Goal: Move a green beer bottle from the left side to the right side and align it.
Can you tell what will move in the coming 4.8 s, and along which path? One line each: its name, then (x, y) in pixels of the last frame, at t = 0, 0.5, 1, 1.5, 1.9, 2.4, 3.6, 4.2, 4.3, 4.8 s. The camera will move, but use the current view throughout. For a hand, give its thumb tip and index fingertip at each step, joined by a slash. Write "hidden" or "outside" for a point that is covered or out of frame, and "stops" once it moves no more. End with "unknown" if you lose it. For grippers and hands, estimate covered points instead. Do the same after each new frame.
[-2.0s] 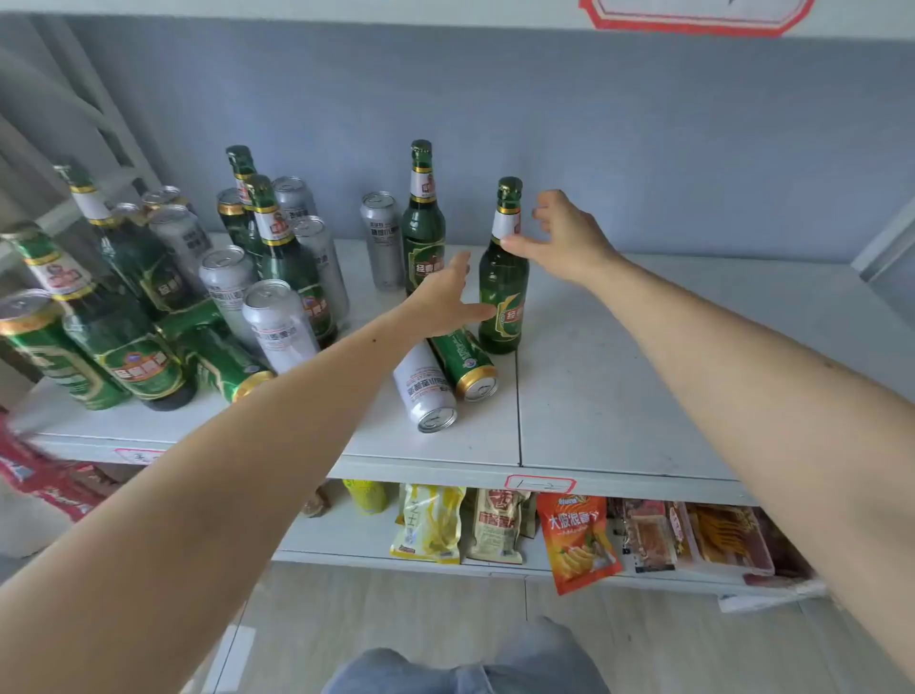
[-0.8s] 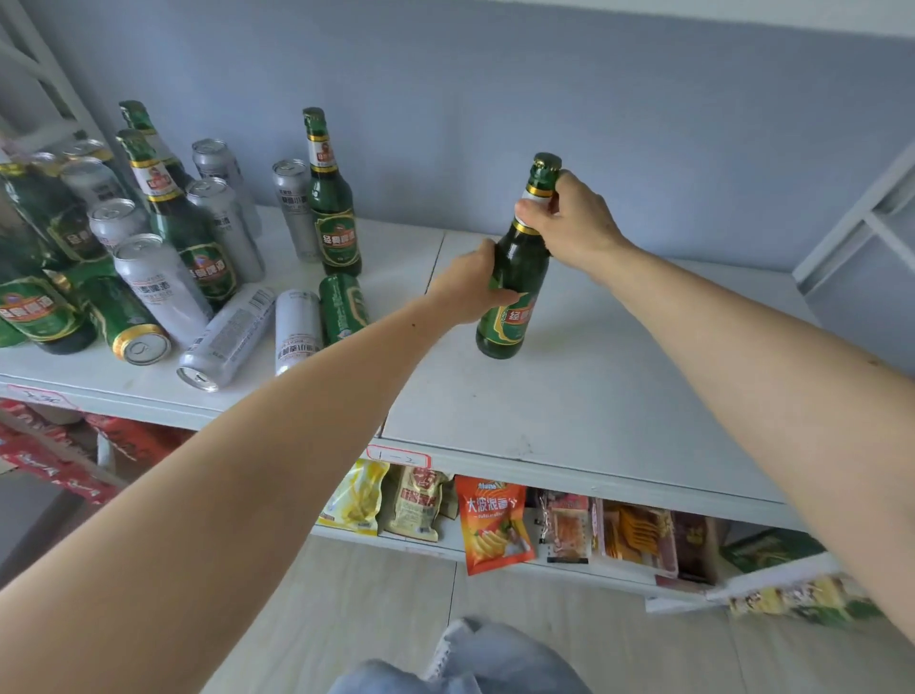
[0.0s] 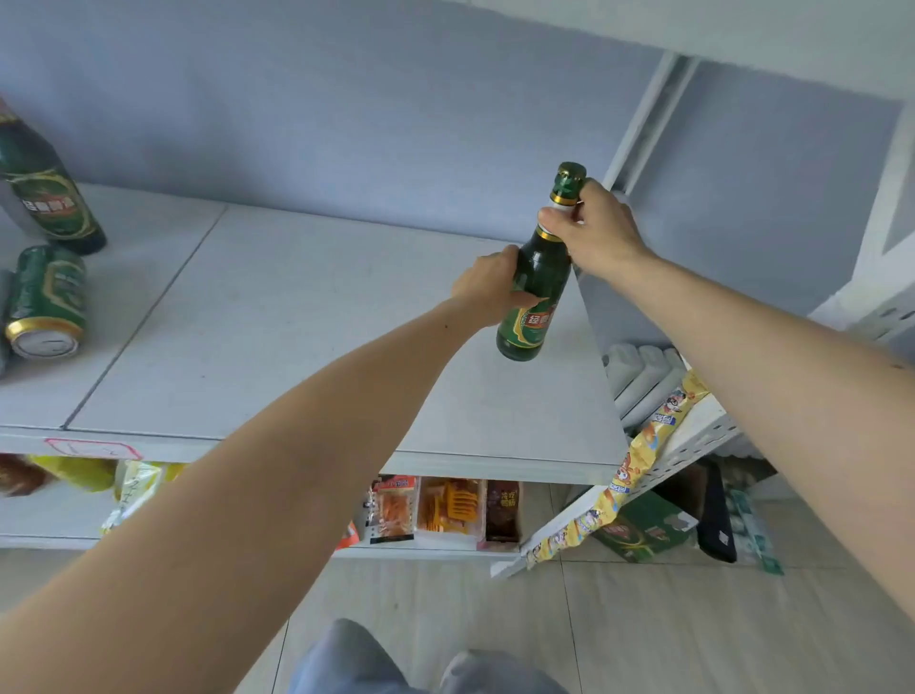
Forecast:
green beer bottle: (539, 275) (556, 257) stops
green beer bottle: (39, 183) (39, 183) (39, 183) (39, 183) (39, 183) (39, 183) (33, 160) (44, 165) (50, 157) (170, 176)
left hand: (534, 299)/(517, 266) (547, 266)/(536, 246) (551, 259)/(540, 236) (533, 262)/(516, 242) (432, 267)/(421, 250) (118, 273)/(112, 256) outside (19, 182)/outside (28, 182)/outside (159, 208)/(135, 170)
right hand: (544, 207)/(557, 205) (570, 197)/(585, 199) (569, 190)/(585, 188) (569, 215)/(600, 203) (482, 233)/(502, 225) (189, 220)/(219, 208) outside outside/(5, 87) outside/(12, 81) (105, 98)/(144, 95)

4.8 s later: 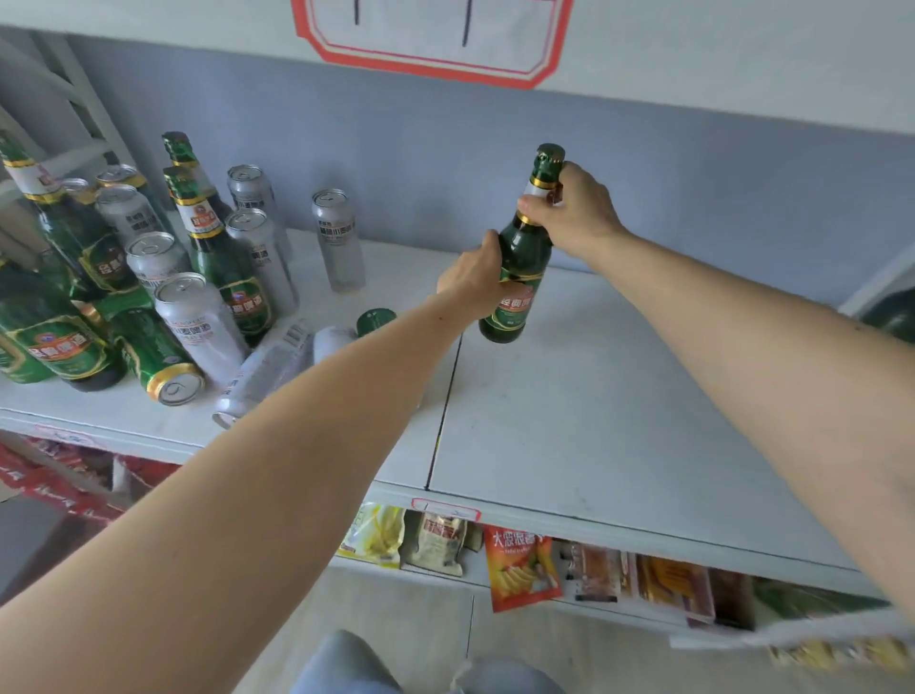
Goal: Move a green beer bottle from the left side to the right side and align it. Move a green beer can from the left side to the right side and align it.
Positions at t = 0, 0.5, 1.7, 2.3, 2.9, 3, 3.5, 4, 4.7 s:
green beer bottle: (520, 256) (701, 328) (806, 299) (803, 299) (783, 317) stops
green beer can: (376, 322) (376, 322) (376, 322) (376, 322) (376, 322) (376, 322) (376, 322) (376, 322) (390, 359)
left hand: (521, 289)/(498, 253) (699, 365)/(670, 322) (804, 326)/(793, 286) (800, 324)/(777, 296) (779, 320)/(753, 292) (756, 316)/(732, 291) (538, 337)/(527, 319) (365, 350)/(359, 330) (382, 334)/(383, 299)
right hand: (520, 198)/(537, 190) (731, 269)/(745, 261) (843, 250)/(849, 245) (841, 257)/(853, 245) (857, 277)/(876, 267) (838, 280)/(843, 271) (611, 298)/(607, 282) (432, 349)/(439, 330) (367, 384)/(401, 385)

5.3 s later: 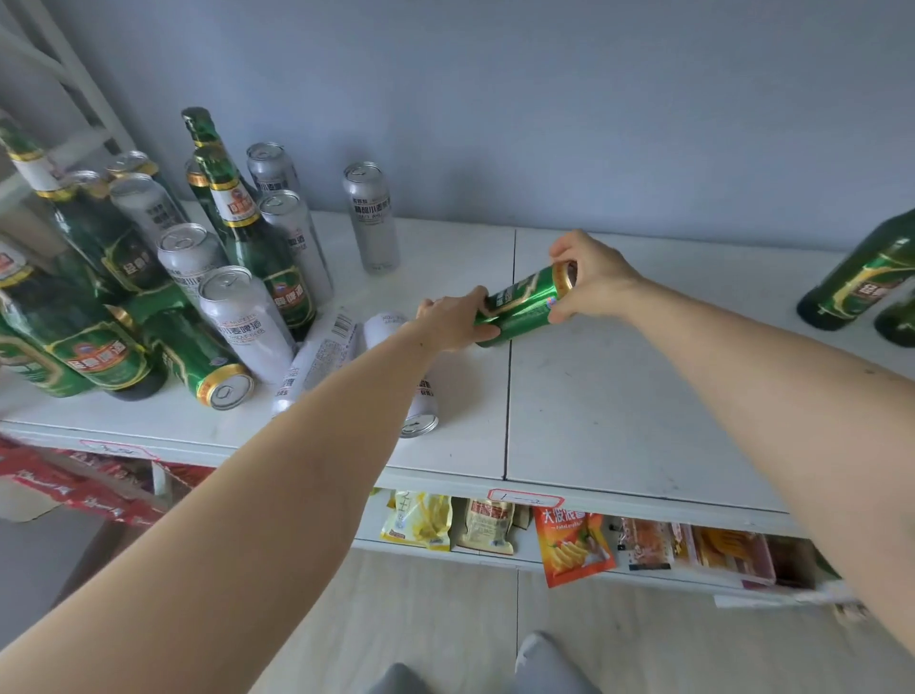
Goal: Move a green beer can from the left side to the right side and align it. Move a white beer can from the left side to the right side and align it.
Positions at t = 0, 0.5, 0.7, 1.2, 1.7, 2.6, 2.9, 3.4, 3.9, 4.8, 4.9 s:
green beer can: (525, 302) (546, 309) (552, 312) (594, 308) (768, 295) (780, 266) (775, 273) stops
white beer can: (405, 375) (405, 375) (405, 375) (405, 375) (405, 375) (405, 375) (405, 375) (405, 375) (405, 375) (443, 359) (469, 350)
left hand: (494, 327)/(482, 308) (525, 352)/(517, 304) (533, 351)/(524, 301) (585, 351)/(562, 309) (763, 339)/(724, 304) (760, 298)/(735, 272) (746, 290)/(721, 274) (596, 316)/(587, 301) (385, 364)/(389, 333) (431, 353)/(437, 305) (454, 349)/(463, 302)
right hand: (550, 319)/(553, 259) (521, 287)/(557, 243) (539, 265)/(578, 279) (594, 284)/(625, 249) (775, 259)/(797, 222) (778, 244)/(813, 209) (792, 250)/(830, 201) (663, 278)/(672, 237) (447, 371)/(464, 331) (448, 381)/(467, 367) (479, 360)/(495, 337)

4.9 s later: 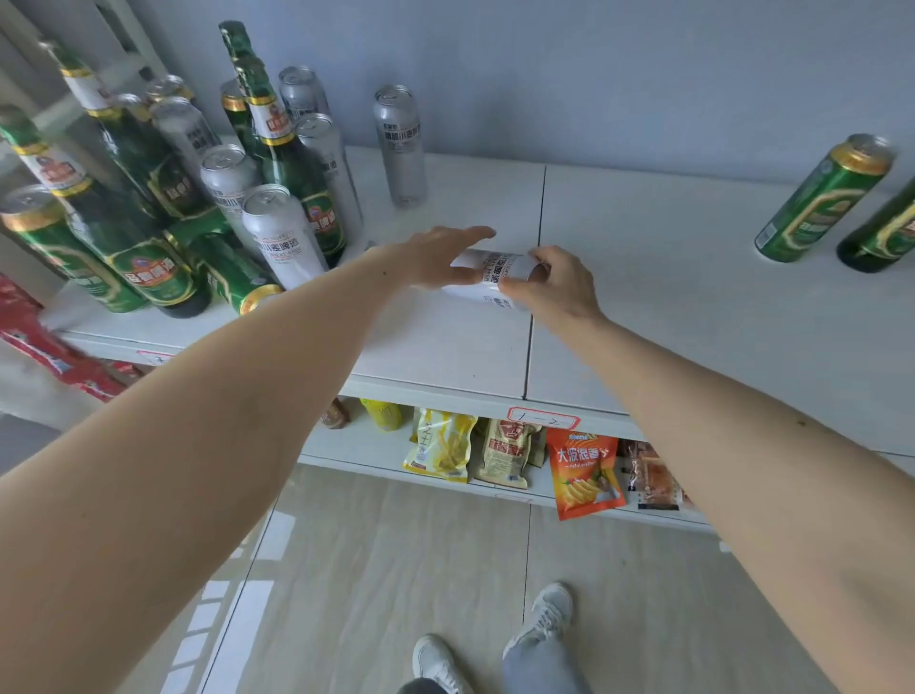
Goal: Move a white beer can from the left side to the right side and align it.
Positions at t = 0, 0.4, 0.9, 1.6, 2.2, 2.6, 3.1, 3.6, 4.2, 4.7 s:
white beer can: (493, 276) (612, 243) (681, 204) (679, 188) (670, 179) (662, 179) stops
white beer can: (345, 293) (345, 293) (345, 293) (345, 293) (345, 293) (345, 293) (345, 293) (350, 285) (382, 296) (434, 281)
left hand: (478, 275)/(489, 231) (604, 253)/(610, 209) (672, 217)/(655, 199) (676, 216)/(648, 185) (661, 209)/(634, 181) (626, 208)/(601, 180) (467, 259)/(444, 240) (349, 311)/(310, 295) (337, 298)/(338, 286) (401, 317)/(390, 247)
right hand: (503, 283)/(519, 264) (633, 228)/(651, 180) (697, 192)/(685, 145) (673, 164)/(679, 121) (679, 156)/(668, 131) (648, 144)/(656, 94) (479, 220)/(480, 183) (375, 313)/(380, 285) (348, 321)/(391, 324) (452, 309)/(456, 257)

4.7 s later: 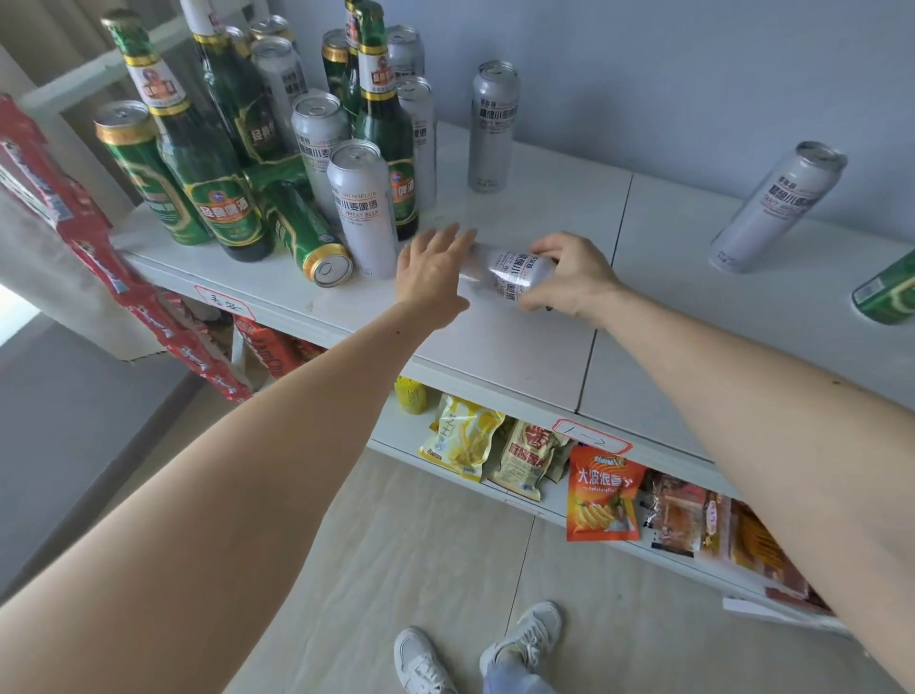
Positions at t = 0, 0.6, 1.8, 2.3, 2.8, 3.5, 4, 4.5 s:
white beer can: (505, 272) (615, 230) (702, 185) (707, 178) stops
white beer can: (363, 208) (363, 208) (363, 208) (363, 208) (363, 208) (365, 209) (367, 208) (455, 208)
left hand: (463, 302)/(467, 229) (588, 285)/(568, 233) (679, 231)/(658, 204) (662, 229)/(646, 199) (540, 241)/(527, 219) (371, 235)/(317, 214) (378, 236)/(340, 228) (457, 235)/(420, 220)
right hand: (521, 304)/(533, 251) (618, 223)/(637, 202) (712, 169)/(708, 118) (703, 175)/(713, 105) (560, 185)/(557, 136) (331, 188)/(384, 157) (324, 188)/(372, 173) (434, 187)/(462, 171)

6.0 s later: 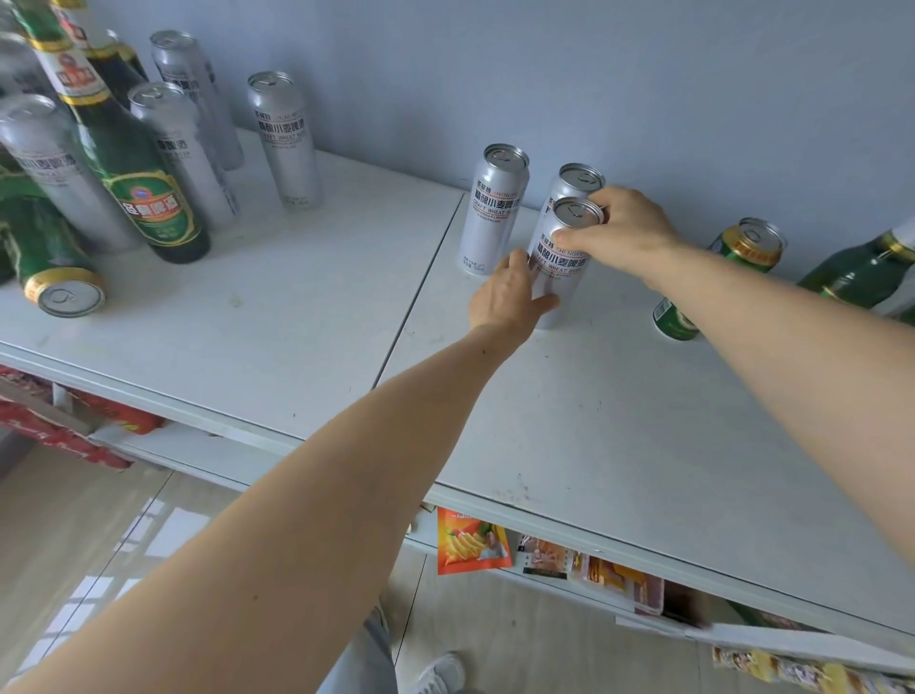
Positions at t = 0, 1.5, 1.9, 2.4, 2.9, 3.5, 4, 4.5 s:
white beer can: (560, 260) (525, 286) stops
white beer can: (284, 140) (284, 140) (283, 129) (298, 147) (394, 185) (478, 247) (480, 248) (469, 264)
left hand: (555, 296)/(522, 274) (296, 214)/(253, 189) (305, 179)/(265, 153) (314, 175)/(285, 164) (407, 219)/(373, 202) (486, 282)/(449, 256) (486, 282)/(455, 260) (434, 285)/(413, 259)
right hand: (556, 235)/(574, 226) (290, 149)/(319, 102) (250, 121)/(286, 64) (268, 118)/(300, 87) (367, 154)/(396, 124) (461, 232)/(494, 218) (462, 234)/(499, 209) (428, 226)/(458, 167)

